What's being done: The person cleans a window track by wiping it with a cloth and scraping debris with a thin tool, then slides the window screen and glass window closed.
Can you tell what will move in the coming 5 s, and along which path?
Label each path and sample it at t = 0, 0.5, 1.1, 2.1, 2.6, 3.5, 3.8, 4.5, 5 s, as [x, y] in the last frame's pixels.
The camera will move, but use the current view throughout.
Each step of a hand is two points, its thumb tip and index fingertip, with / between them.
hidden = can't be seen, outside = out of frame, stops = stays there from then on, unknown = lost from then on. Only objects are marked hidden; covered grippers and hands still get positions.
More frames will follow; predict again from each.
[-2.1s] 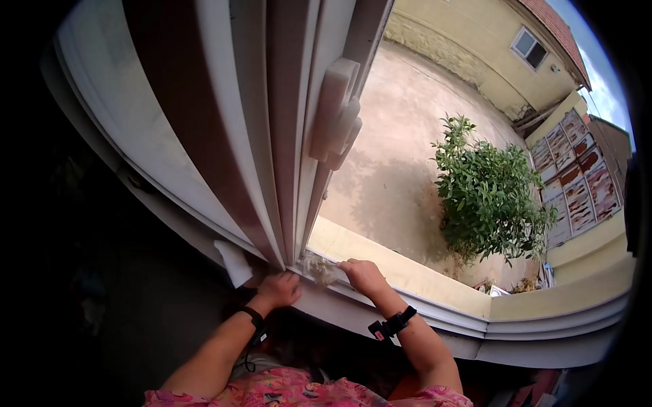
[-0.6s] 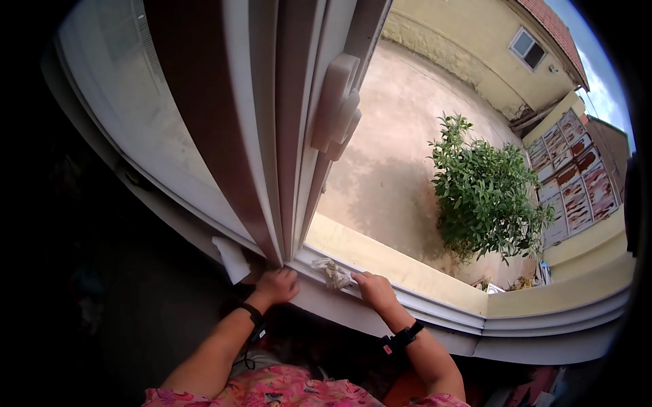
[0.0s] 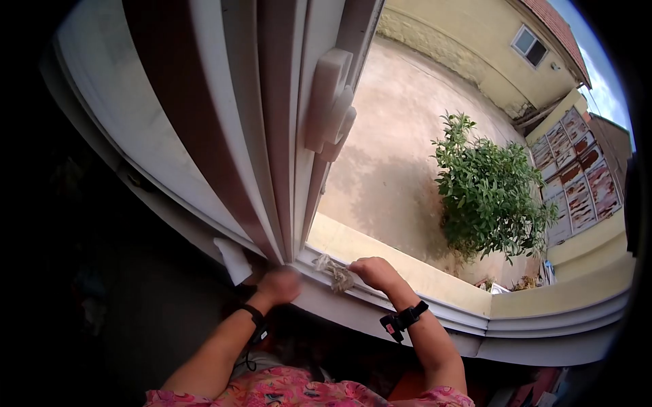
dirty crumpled cloth: [335, 273] [343, 275] [336, 273] [314, 264] [315, 263] [340, 282] [346, 278] [310, 260] [336, 268]
thin metal scraping tool: [344, 267] [354, 276] [352, 275] hidden hidden [377, 297] [433, 319] [469, 326] [471, 323]
left hand: [298, 283]/[293, 282] [298, 283]/[293, 281] [297, 283]/[291, 281] [299, 284]/[293, 281] [299, 285]/[293, 283] [333, 288]/[330, 274] [335, 280]/[337, 273] [306, 264]/[307, 263] [332, 275]/[335, 269]
right hand: [357, 270]/[347, 268] [364, 281]/[359, 279] [361, 282]/[357, 277] [335, 272]/[331, 269] [330, 269]/[328, 269] [389, 313]/[389, 308] [431, 333]/[432, 329] [458, 336]/[459, 338] [459, 334]/[461, 336]

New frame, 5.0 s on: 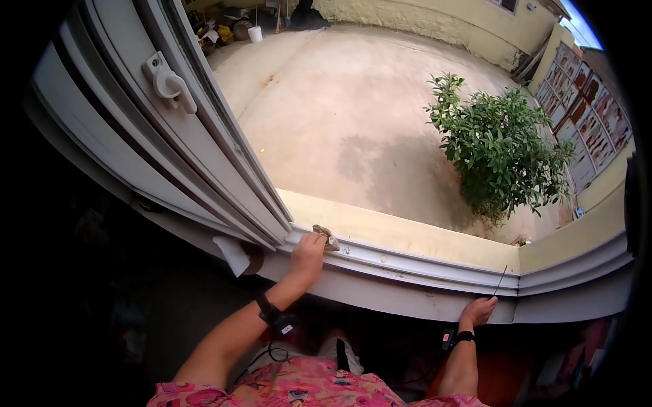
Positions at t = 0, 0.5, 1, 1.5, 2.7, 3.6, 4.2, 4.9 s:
dirty crumpled cloth: [325, 238] [305, 233] [327, 243] [307, 233] [313, 227] [314, 231] [312, 237] [381, 254]
left hand: [322, 246]/[325, 239] [309, 243]/[304, 240] [327, 255]/[326, 250] [310, 244]/[307, 240] [310, 237]/[311, 235] [314, 240]/[314, 242] [299, 240]/[299, 238] [378, 258]/[370, 257]

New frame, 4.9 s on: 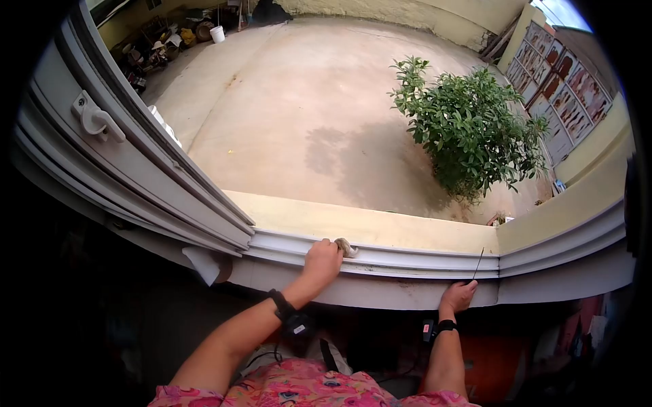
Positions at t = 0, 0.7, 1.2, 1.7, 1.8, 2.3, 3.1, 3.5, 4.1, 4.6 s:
dirty crumpled cloth: [346, 248] [314, 236] [287, 243] [359, 252] [365, 249] [392, 254] [356, 250] [333, 247] [300, 183] [318, 244]
left hand: [343, 252]/[335, 252] [295, 237]/[303, 229] [280, 253]/[279, 245] [347, 257]/[345, 256] [357, 249]/[358, 247] [370, 260]/[386, 257] [340, 251]/[357, 249] [319, 253]/[323, 251] [293, 188]/[298, 176] [309, 244]/[309, 242]

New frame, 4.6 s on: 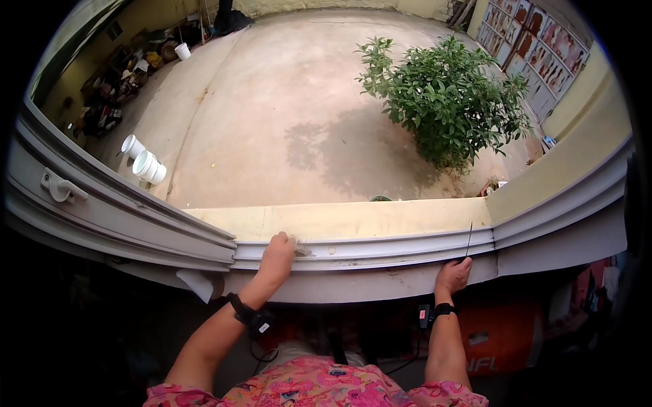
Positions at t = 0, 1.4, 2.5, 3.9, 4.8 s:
dirty crumpled cloth: [300, 248] hidden [327, 221] [314, 221] [345, 221]
left hand: [292, 250]/[291, 248] [352, 253]/[347, 252] [322, 225]/[326, 219] [306, 218]/[298, 217] [339, 222]/[342, 213]

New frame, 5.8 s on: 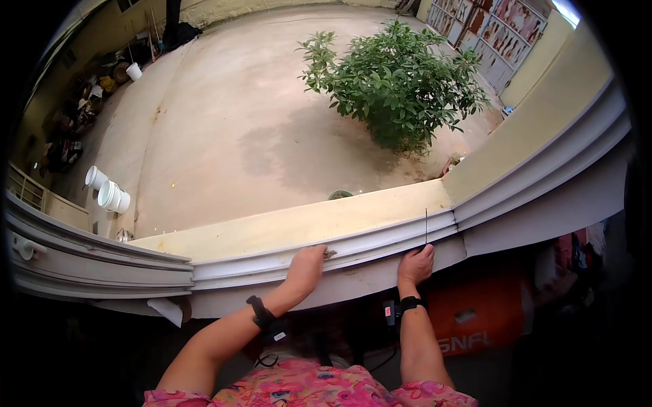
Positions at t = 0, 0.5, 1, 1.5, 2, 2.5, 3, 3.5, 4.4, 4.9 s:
dirty crumpled cloth: [328, 253] [411, 231] [323, 253] [206, 267] [297, 257] [252, 256] [208, 253] [273, 246] [209, 287] [216, 300]
thin metal scraping tool: [426, 230] [424, 230] [426, 229] [428, 228] [430, 228] [430, 227] [430, 228] [430, 228] [430, 231] [278, 294]
left hand: [323, 255]/[324, 248] [407, 235]/[409, 233] [311, 260]/[321, 254] [203, 275]/[203, 273] [289, 262]/[293, 254] [203, 263]/[204, 258] [205, 264]/[206, 254] [271, 253]/[271, 242] [203, 293]/[199, 287] [211, 303]/[210, 295]
right hand: [418, 249]/[425, 248] [418, 250]/[424, 250] [419, 249]/[425, 250] [420, 249]/[426, 249] [421, 249]/[427, 247] [421, 249]/[428, 247] [421, 249]/[428, 247] [421, 248]/[427, 248] [426, 250]/[429, 251] [302, 309]/[295, 303]

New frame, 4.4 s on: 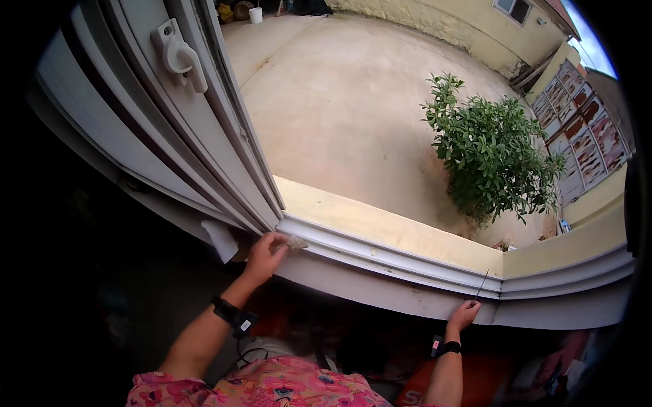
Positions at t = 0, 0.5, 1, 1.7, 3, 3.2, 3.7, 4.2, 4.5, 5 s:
dirty crumpled cloth: [293, 243] [296, 259] [284, 261] [264, 268] [281, 271] [278, 261] [271, 260] [272, 266] [275, 273] [272, 276]
thin metal scraping tool: [481, 288] [365, 281] [313, 274] [295, 292] [299, 288] [311, 269] [292, 286] [315, 265] [296, 287] [297, 287]
left hand: [284, 247]/[283, 239] [290, 259]/[291, 252] [271, 259]/[273, 257] [266, 264]/[269, 258] [278, 255]/[275, 255] [270, 251]/[273, 248] [264, 249]/[269, 245] [263, 251]/[274, 249] [276, 263]/[283, 261] [271, 263]/[277, 258]
right hand: [470, 302]/[471, 304] [380, 303]/[376, 295] [335, 292]/[328, 279] [314, 296]/[311, 286] [306, 285]/[309, 280] [321, 282]/[323, 279] [309, 293]/[310, 288] [330, 278]/[332, 272] [303, 284]/[312, 279] [309, 289]/[313, 287]

